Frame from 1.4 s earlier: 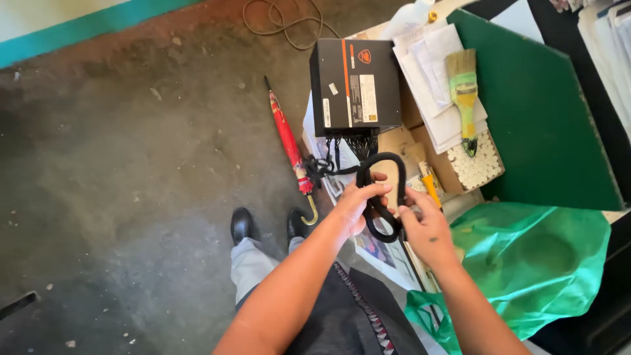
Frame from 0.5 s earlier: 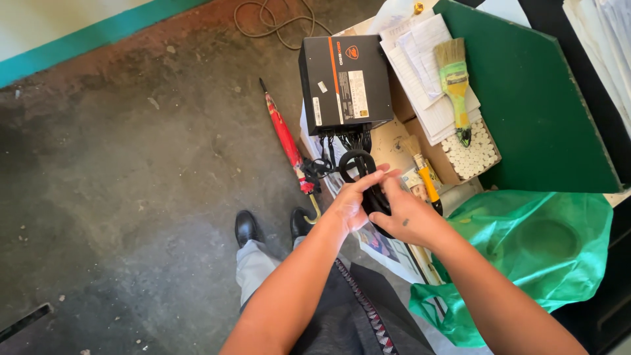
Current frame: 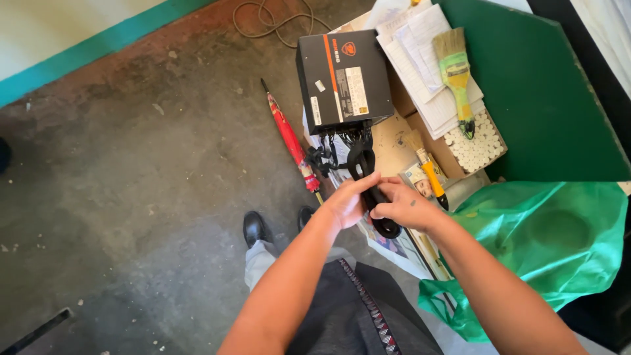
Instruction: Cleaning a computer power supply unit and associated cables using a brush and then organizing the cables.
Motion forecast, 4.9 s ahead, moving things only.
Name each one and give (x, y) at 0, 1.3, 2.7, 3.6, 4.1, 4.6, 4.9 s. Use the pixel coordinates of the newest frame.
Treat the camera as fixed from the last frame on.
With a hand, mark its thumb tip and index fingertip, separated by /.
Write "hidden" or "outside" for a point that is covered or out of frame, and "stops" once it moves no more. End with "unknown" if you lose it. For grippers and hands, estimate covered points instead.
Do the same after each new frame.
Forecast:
black power supply cable bundle: (372, 192) (353, 189) (359, 188) (368, 184) (370, 185) (366, 186) (364, 186)
left hand: (377, 172)/(395, 180) (376, 177)/(371, 182) (378, 169)/(377, 172) (379, 172)/(379, 173) (380, 164)/(381, 173) (376, 185)/(382, 176) (371, 187)/(379, 175)
right hand: (376, 214)/(372, 204) (373, 220)/(372, 212) (423, 325)/(417, 297) (420, 317)/(402, 320) (396, 173)/(401, 170) (399, 180)/(397, 173) (410, 242)/(413, 229)

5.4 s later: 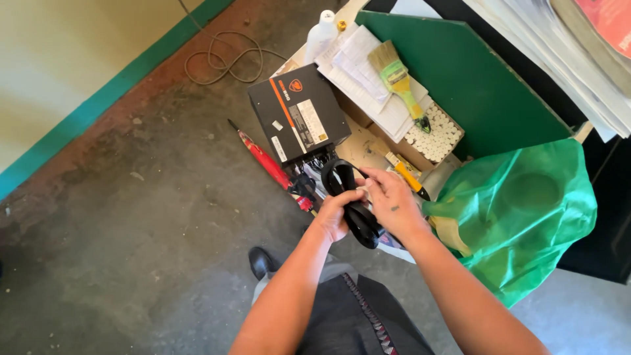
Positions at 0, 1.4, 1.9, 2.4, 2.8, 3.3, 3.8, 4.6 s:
right hand: (373, 181)/(365, 169) (459, 213)/(456, 201) (384, 252)/(391, 217) (377, 197)/(370, 200) (353, 194)/(362, 198) (358, 217)/(355, 195) (361, 210)/(358, 190) (370, 191)/(359, 177)

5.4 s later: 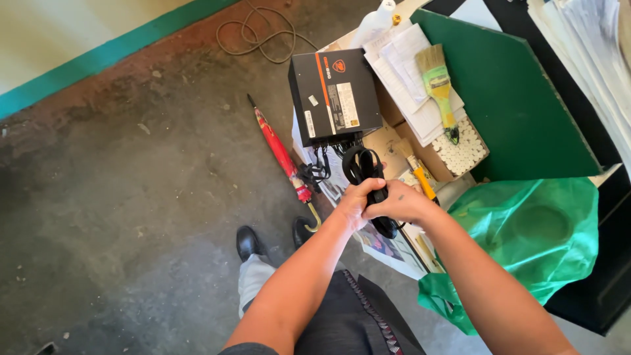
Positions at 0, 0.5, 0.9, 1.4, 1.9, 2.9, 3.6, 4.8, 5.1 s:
black power supply cable bundle: (373, 191) (373, 190) (375, 192) (376, 191) (376, 192) (387, 197) (391, 197) (383, 196) (381, 198)
left hand: (380, 181)/(384, 168) (383, 181)/(387, 169) (385, 181)/(389, 173) (387, 180)/(390, 182) (387, 182)/(395, 180) (378, 194)/(395, 181) (375, 184)/(386, 183) stops
right hand: (368, 216)/(372, 207) (371, 207)/(368, 197) (373, 208)/(369, 201) (370, 206)/(367, 200) (372, 207)/(369, 202) (379, 206)/(375, 204) (393, 251)/(380, 249) (289, 268)/(289, 262) (291, 286)/(296, 289)

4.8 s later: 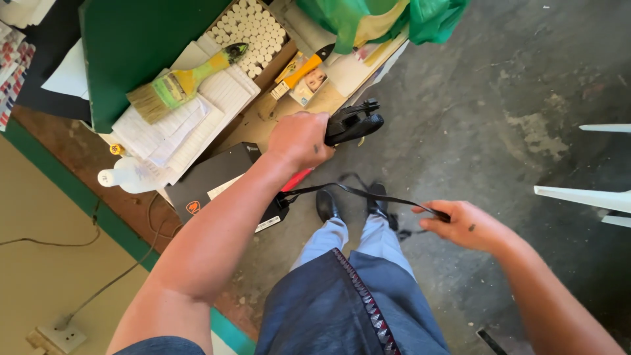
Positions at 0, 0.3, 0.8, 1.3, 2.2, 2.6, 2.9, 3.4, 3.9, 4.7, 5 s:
left hand: (327, 149)/(323, 133) (327, 151)/(321, 134) (331, 150)/(324, 134) (331, 152)/(324, 134) (328, 152)/(321, 135) (326, 150)/(323, 138) (323, 161)/(324, 143) (322, 159)/(326, 134) (328, 156)/(329, 103) (325, 157)/(333, 114) (308, 171)/(318, 122)
right hand: (426, 221)/(418, 216) (441, 208)/(444, 200) (472, 205)/(464, 196) (406, 236)/(398, 238) (406, 188)/(396, 162) (367, 138)/(362, 127) (343, 101)/(338, 97) (347, 107)/(339, 108) (343, 109)/(339, 109) (333, 151)/(329, 146) (333, 137)/(331, 135)

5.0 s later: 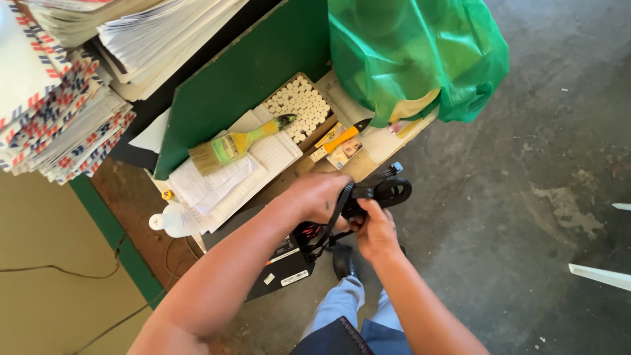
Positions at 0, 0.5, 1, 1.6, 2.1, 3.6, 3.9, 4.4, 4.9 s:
black power supply cable bundle: (361, 196) (361, 197) (357, 198) (355, 198) (354, 198) (367, 218) (368, 220) (369, 219) (363, 207)
left hand: (339, 233)/(352, 187) (333, 223)/(354, 185) (338, 220)/(347, 191) (335, 211)/(340, 194) (335, 210)/(341, 193) (352, 236)/(349, 210) (351, 237)/(352, 210) (349, 234)/(354, 198) (353, 230)/(354, 196)
right hand: (364, 200)/(362, 198) (354, 213)/(353, 208) (352, 234)/(346, 234) (385, 292)/(372, 278) (377, 270)/(369, 257) (372, 199)/(362, 185) (386, 190)/(385, 193) (368, 198)/(363, 199) (361, 227)/(358, 233)

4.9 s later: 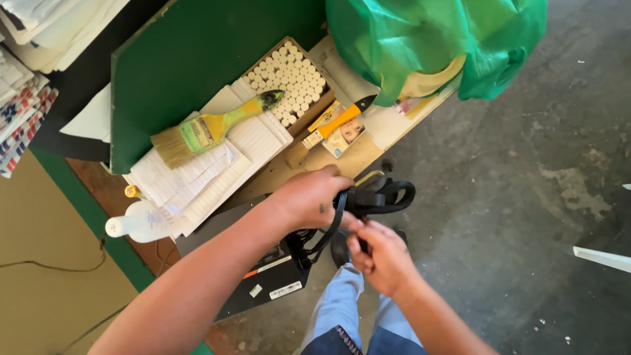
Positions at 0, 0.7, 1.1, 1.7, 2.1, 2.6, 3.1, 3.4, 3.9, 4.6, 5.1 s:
black power supply cable bundle: (363, 201) (363, 197) (359, 197) (357, 201) (373, 207) (376, 212) (372, 217) (373, 215) (367, 210) (366, 209) (367, 201)
left hand: (352, 230)/(353, 188) (331, 213)/(349, 188) (330, 211)/(344, 190) (333, 209)/(349, 189) (333, 214)/(358, 193) (327, 219)/(370, 200) (324, 221)/(366, 203) (331, 228)/(362, 201) (338, 229)/(360, 195) (328, 218)/(360, 196) (346, 210)/(355, 194)
right hand: (361, 223)/(357, 230) (373, 258)/(377, 246) (392, 275)/(393, 252) (384, 158)/(367, 149) (373, 166)/(376, 162) (401, 140)/(382, 147) (415, 169)/(418, 160) (367, 209)/(383, 175) (358, 235)/(345, 237) (384, 269)/(369, 244) (376, 189)/(361, 226)

